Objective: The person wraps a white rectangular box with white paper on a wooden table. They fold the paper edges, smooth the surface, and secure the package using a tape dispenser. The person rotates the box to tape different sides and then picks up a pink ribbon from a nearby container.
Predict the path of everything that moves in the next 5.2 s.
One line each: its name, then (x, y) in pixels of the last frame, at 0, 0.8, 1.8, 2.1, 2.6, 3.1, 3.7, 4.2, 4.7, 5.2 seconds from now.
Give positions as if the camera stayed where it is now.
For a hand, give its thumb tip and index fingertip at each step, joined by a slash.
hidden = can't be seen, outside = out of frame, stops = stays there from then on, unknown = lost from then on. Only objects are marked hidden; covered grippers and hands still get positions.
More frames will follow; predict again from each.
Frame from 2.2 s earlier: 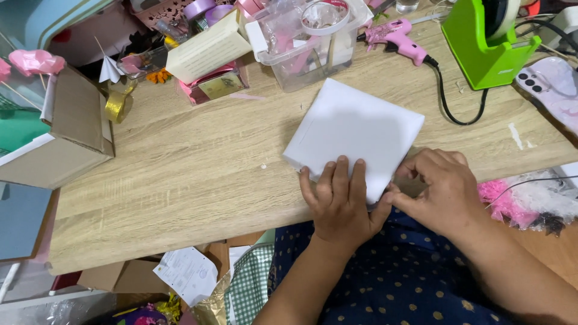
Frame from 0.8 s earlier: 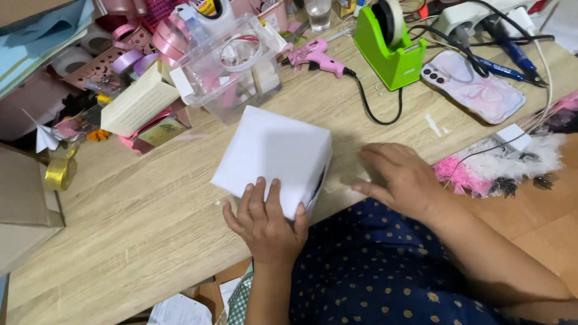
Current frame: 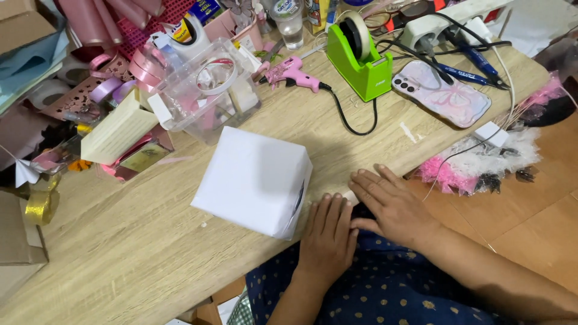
left hand: (355, 228)/(349, 204) (346, 220)/(336, 197) (344, 224)/(333, 201) (345, 223)/(333, 201) (344, 225)/(332, 201) (203, 262)/(190, 242) (203, 227)/(200, 217) (197, 226)/(203, 222) (190, 227)/(191, 218) (196, 236)/(199, 220)
right hand: (347, 226)/(350, 182) (359, 212)/(364, 171) (360, 207)/(360, 174) (394, 179)/(406, 150) (377, 183)/(364, 175) (385, 177)/(367, 170) (375, 172)/(364, 167) stops

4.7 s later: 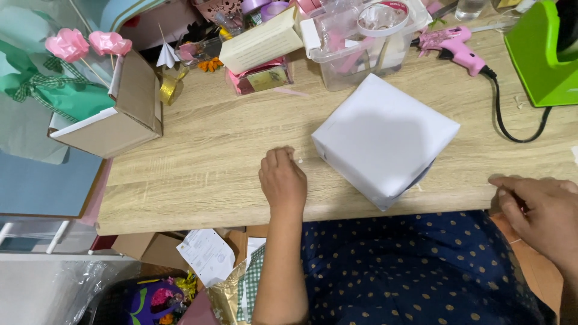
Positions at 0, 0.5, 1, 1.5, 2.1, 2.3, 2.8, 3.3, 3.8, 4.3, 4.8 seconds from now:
white paper-wrapped box: (385, 140) (385, 140) (385, 140) (385, 140) (385, 140) (385, 140) (377, 141) (363, 146) stops
left hand: (287, 163)/(292, 155) (287, 173)/(296, 160) (288, 168)/(295, 156) (288, 172)/(299, 165) (338, 176)/(308, 139) (348, 178)/(301, 133) (348, 149)/(307, 127) (345, 166)/(298, 149) (397, 211)/(377, 178) (405, 199)/(380, 177) (412, 194)/(391, 171)
right hand: (506, 190)/(494, 178) (504, 194)/(493, 179) (520, 199)/(511, 180) outside (545, 180)/(565, 158) outside (495, 224)/(478, 195) (500, 216)/(490, 184) outside outside (480, 179)/(476, 171)

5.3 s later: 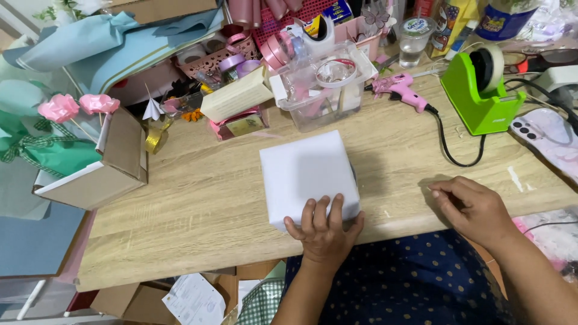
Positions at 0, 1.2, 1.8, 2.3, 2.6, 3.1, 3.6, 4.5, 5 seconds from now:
left hand: (361, 211)/(338, 198) (361, 214)/(338, 196) (360, 214)/(340, 195) (360, 213)/(340, 198) (360, 217)/(341, 200) (280, 188)/(263, 172) (253, 159)/(248, 145) (243, 121)/(241, 113) (256, 119)/(257, 113)
right hand: (436, 196)/(431, 190) (429, 188)/(424, 183) (431, 183)/(430, 178) (430, 184)/(425, 179) (431, 183)/(425, 178) (428, 170)/(421, 164) (419, 169)/(416, 162) (376, 107)/(372, 90) (314, 70)/(317, 49)

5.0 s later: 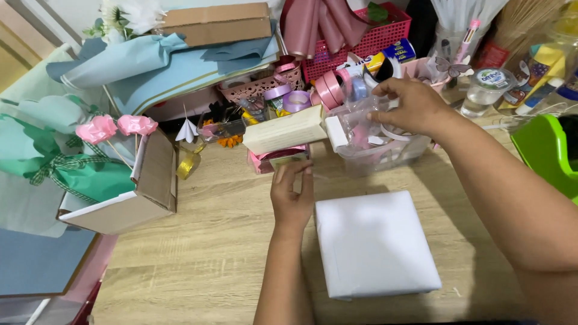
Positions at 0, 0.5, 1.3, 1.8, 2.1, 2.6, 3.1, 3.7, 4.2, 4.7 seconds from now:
pink ribbon strip: (360, 134) (360, 134) (360, 134) (360, 134) hidden hidden hidden (362, 133) (388, 92) (566, 233)
left hand: (308, 168)/(311, 162) (301, 169)/(305, 163) (285, 167)/(289, 160) (288, 169)/(290, 162) (289, 169)/(292, 163) (289, 169)/(292, 164) (289, 169)/(292, 163) (288, 170)/(291, 164) (286, 169)/(290, 162) (270, 175)/(271, 173)
right hand: (374, 118)/(378, 95) (361, 97)/(371, 66) (325, 74)/(329, 54) (392, 111)/(390, 105) (348, 121)/(359, 114) (362, 120)/(363, 112) (365, 133)/(365, 131) (364, 132)/(362, 128) (413, 79)/(425, 79) outside

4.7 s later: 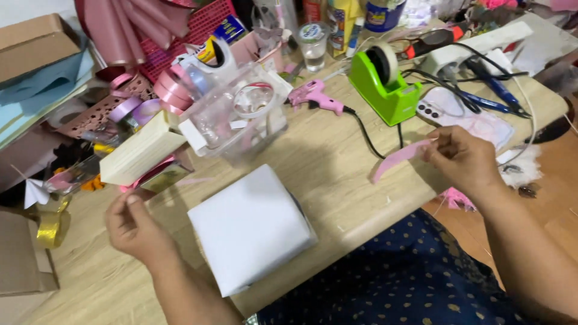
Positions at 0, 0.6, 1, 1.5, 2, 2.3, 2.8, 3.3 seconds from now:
white paper-wrapped box: (252, 229) (252, 229) (255, 228) (254, 224) (252, 223) (256, 222) (254, 220) (261, 222)
pink ribbon strip: (401, 155) (408, 172) (421, 176) stops
left hand: (129, 199)/(129, 197) (268, 246)/(254, 231) (299, 247)/(259, 219) (307, 251)/(261, 216) (307, 250)/(262, 217) (309, 253)/(266, 217) (310, 249)/(263, 216) (279, 287)/(259, 257)
right hand: (425, 152)/(430, 138) (408, 177)/(410, 167) (327, 258)/(320, 243) (308, 256)/(315, 233) (308, 246)/(319, 240) (315, 255)/(321, 248) (312, 248)/(326, 246) (324, 226)/(333, 223)

